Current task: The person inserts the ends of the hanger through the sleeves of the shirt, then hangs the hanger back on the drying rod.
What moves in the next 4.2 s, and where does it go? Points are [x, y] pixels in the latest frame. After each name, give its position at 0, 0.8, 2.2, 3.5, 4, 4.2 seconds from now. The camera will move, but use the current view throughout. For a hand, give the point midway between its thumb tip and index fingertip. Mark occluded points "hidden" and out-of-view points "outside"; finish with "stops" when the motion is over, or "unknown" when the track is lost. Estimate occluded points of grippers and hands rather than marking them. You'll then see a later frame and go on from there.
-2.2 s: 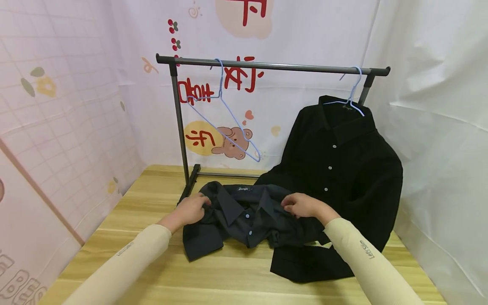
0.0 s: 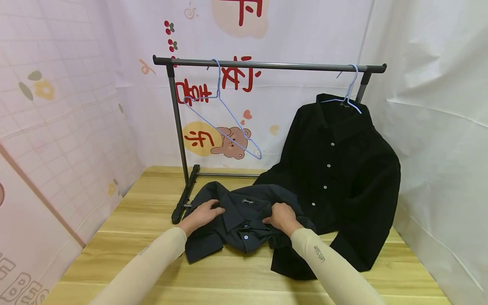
light blue wire hanger: [220, 115] [220, 115] [220, 115] [220, 104] [236, 109] [241, 117]
left hand: [220, 208] [225, 218] stops
right hand: [268, 220] [269, 219] [248, 128] [244, 114] [263, 123] [271, 132]

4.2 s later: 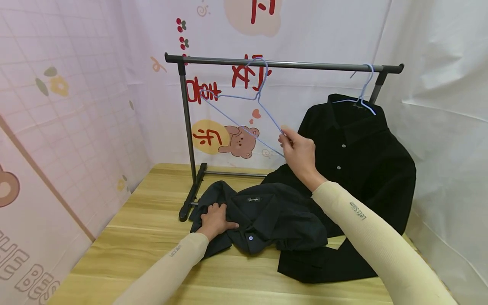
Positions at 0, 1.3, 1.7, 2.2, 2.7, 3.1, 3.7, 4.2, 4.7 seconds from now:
light blue wire hanger: [251, 116] [295, 192] [301, 191] [283, 197] [274, 188] [261, 189] [264, 195] [274, 196] [278, 197]
left hand: [232, 217] [232, 202] [232, 199] [238, 196] [240, 192] [252, 187] [266, 192] [239, 199] [210, 196]
right hand: [281, 132] [336, 193] [342, 194] [320, 195] [309, 188] [295, 187] [265, 192] [279, 197] [282, 202]

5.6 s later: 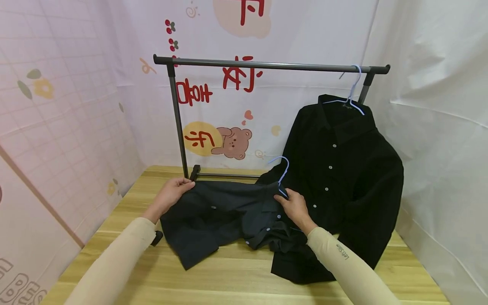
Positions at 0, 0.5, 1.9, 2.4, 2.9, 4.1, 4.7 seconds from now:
light blue wire hanger: [276, 196] [275, 196] [276, 197] [276, 197] [279, 195] [267, 191] [254, 192]
left hand: [194, 186] [176, 220] [131, 225] unknown
right hand: [280, 199] [279, 201] [281, 202] [281, 202] [283, 200] [270, 190] [258, 188]

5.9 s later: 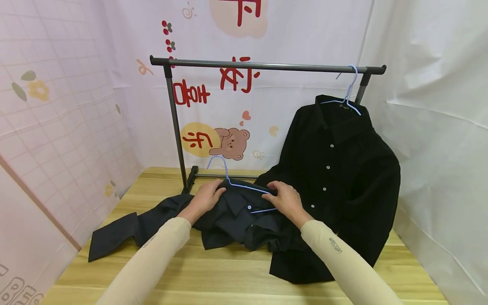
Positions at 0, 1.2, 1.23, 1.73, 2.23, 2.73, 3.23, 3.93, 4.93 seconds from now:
dark gray button-up shirt: [237, 218] [235, 210] stops
light blue wire hanger: [230, 194] [218, 180] [219, 180] [209, 182] [205, 180] [208, 189] [218, 177] [236, 176] [252, 173]
left hand: [226, 187] [213, 174] [212, 174] [202, 178] [199, 178] [201, 184] [217, 174] [223, 175] [163, 179]
right hand: [266, 191] [277, 191] [278, 190] [275, 185] [275, 180] [276, 180] [248, 190] [257, 179] [273, 173]

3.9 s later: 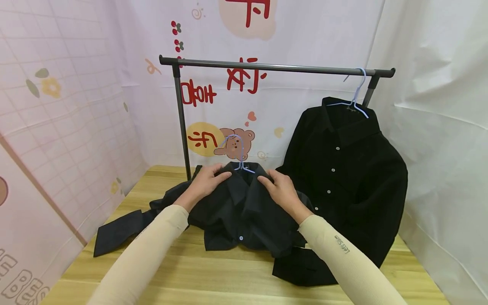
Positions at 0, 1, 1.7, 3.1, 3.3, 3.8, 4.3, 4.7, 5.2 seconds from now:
dark gray button-up shirt: [241, 209] [241, 207] [239, 217] [226, 197] [225, 195] [229, 190] [231, 201] [232, 209] [234, 212]
light blue wire hanger: [242, 176] [257, 173] [243, 188] [207, 158] [203, 155] [193, 150] [217, 162] [226, 172] [235, 179]
left hand: [229, 175] [169, 178] [217, 188] [180, 161] [176, 158] [168, 153] [192, 162] [202, 169] [210, 174]
right hand: [262, 180] [278, 174] [262, 191] [286, 194] [290, 189] [302, 170] [284, 163] [264, 178] [258, 180]

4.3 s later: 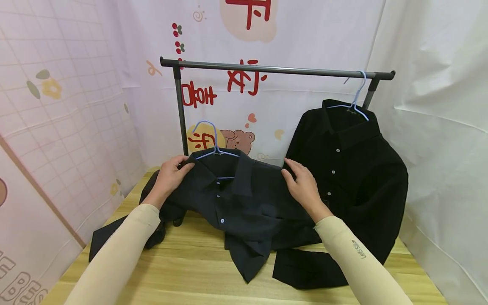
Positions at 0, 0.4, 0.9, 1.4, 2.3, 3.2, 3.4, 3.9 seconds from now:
dark gray button-up shirt: [231, 202] [232, 210] [234, 214] [239, 214] [245, 211] [261, 198] stops
light blue wire hanger: [217, 164] [227, 173] [235, 181] [249, 181] [268, 180] [300, 168] stops
left hand: [192, 163] [202, 170] [210, 175] [177, 182] [151, 199] unknown
right hand: [285, 165] [265, 179] [259, 182] [272, 186] [292, 190] [318, 183] [317, 185] [316, 188]

